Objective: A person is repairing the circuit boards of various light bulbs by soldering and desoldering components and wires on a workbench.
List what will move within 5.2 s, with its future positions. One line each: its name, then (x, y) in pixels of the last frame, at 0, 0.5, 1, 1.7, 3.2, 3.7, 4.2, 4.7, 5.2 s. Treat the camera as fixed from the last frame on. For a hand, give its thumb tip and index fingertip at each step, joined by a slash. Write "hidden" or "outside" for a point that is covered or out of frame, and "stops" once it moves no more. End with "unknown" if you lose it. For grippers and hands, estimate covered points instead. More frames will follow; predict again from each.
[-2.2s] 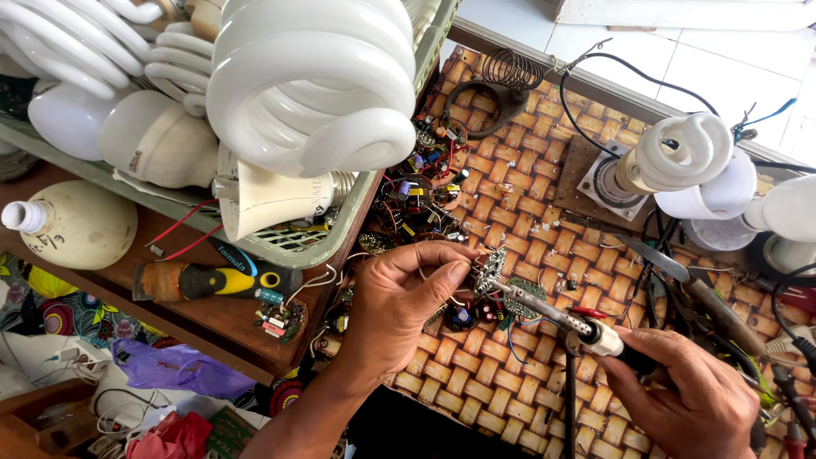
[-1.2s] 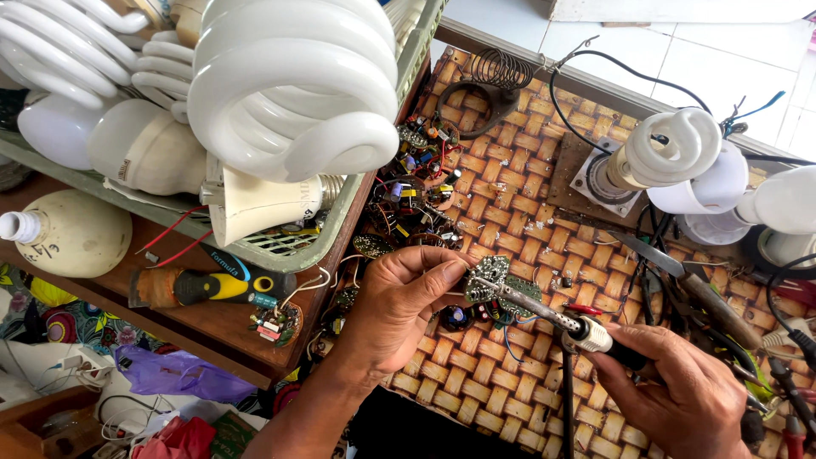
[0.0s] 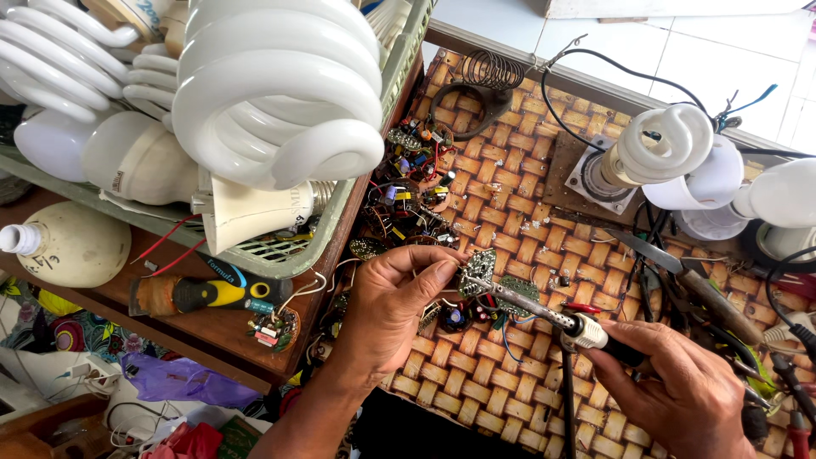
soldering iron: (587, 333) (590, 333) (604, 330) (573, 221) (547, 203) stops
round circuit board with white wires: (477, 273) (473, 273) (472, 275) (481, 280) (638, 310) (624, 296) (738, 266) (719, 245) (719, 245)
round circuit board with blue wires: (515, 296) (515, 296) (515, 296) (515, 296) (515, 296) (526, 293) (533, 291) (536, 317) (546, 350)
left hand: (448, 269)/(455, 260) (448, 269)/(454, 257) (442, 266)/(451, 260) (452, 275)/(459, 267) (553, 356)/(555, 349) (521, 309)/(530, 297) (502, 307)/(530, 292) (512, 318)/(524, 305) (527, 337)/(546, 338)
right hand: (590, 348)/(612, 327) (591, 347)/(617, 333) (608, 347)/(636, 332) (583, 254)/(593, 217) (629, 339)/(671, 287) (626, 315)/(660, 266) (716, 279)/(762, 249) (700, 299)/(725, 275) (561, 418)/(564, 319)

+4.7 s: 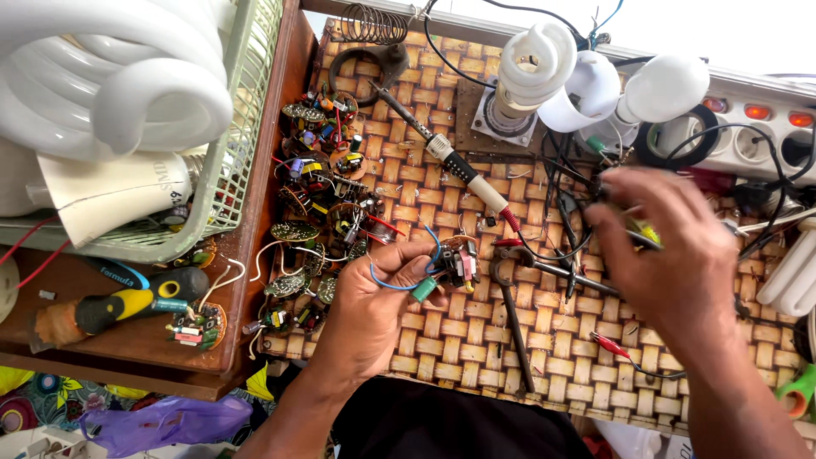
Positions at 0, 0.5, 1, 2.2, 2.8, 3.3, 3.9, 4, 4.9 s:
soldering iron: (440, 148) (440, 148) (440, 148) (472, 171) (519, 278) (520, 275) (514, 269) (513, 268) (512, 261)
round circuit board with blue wires: (458, 263) (470, 289) (473, 260) (401, 244) (409, 242) (415, 244) (418, 242) (419, 242) (420, 230)
left hand: (429, 266)/(440, 251) (446, 280)/(466, 278) (481, 321)/(461, 271) (369, 265)/(374, 248) (375, 263)/(380, 243) (383, 262)/(384, 242) (382, 254)/(390, 238) (384, 254)/(390, 238) (388, 242)/(397, 221)
right hand: (592, 207)/(606, 179) (483, 345)/(471, 252) (463, 291)/(487, 230) (479, 198)/(491, 163) (511, 297)/(538, 266) (512, 293)/(539, 263) (508, 291)/(534, 261) (509, 289)/(534, 261) (512, 278)/(530, 253)

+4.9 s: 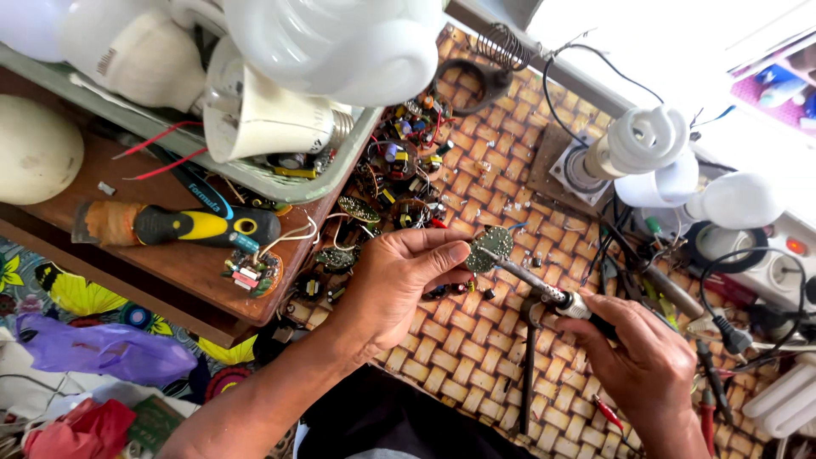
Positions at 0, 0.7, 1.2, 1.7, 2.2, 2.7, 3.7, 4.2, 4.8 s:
round circuit board with blue wires: (488, 249) (492, 260) (499, 275) (499, 272) (490, 258) (489, 258) (491, 257) (489, 251) (485, 244)
left hand: (465, 251)/(472, 234) (468, 267)/(470, 247) (479, 299)/(477, 272) (473, 284)/(475, 259) (467, 266)/(469, 244) (463, 264)/(466, 249) (463, 268)/(466, 247) (467, 268)/(466, 244) (468, 264)/(465, 235)

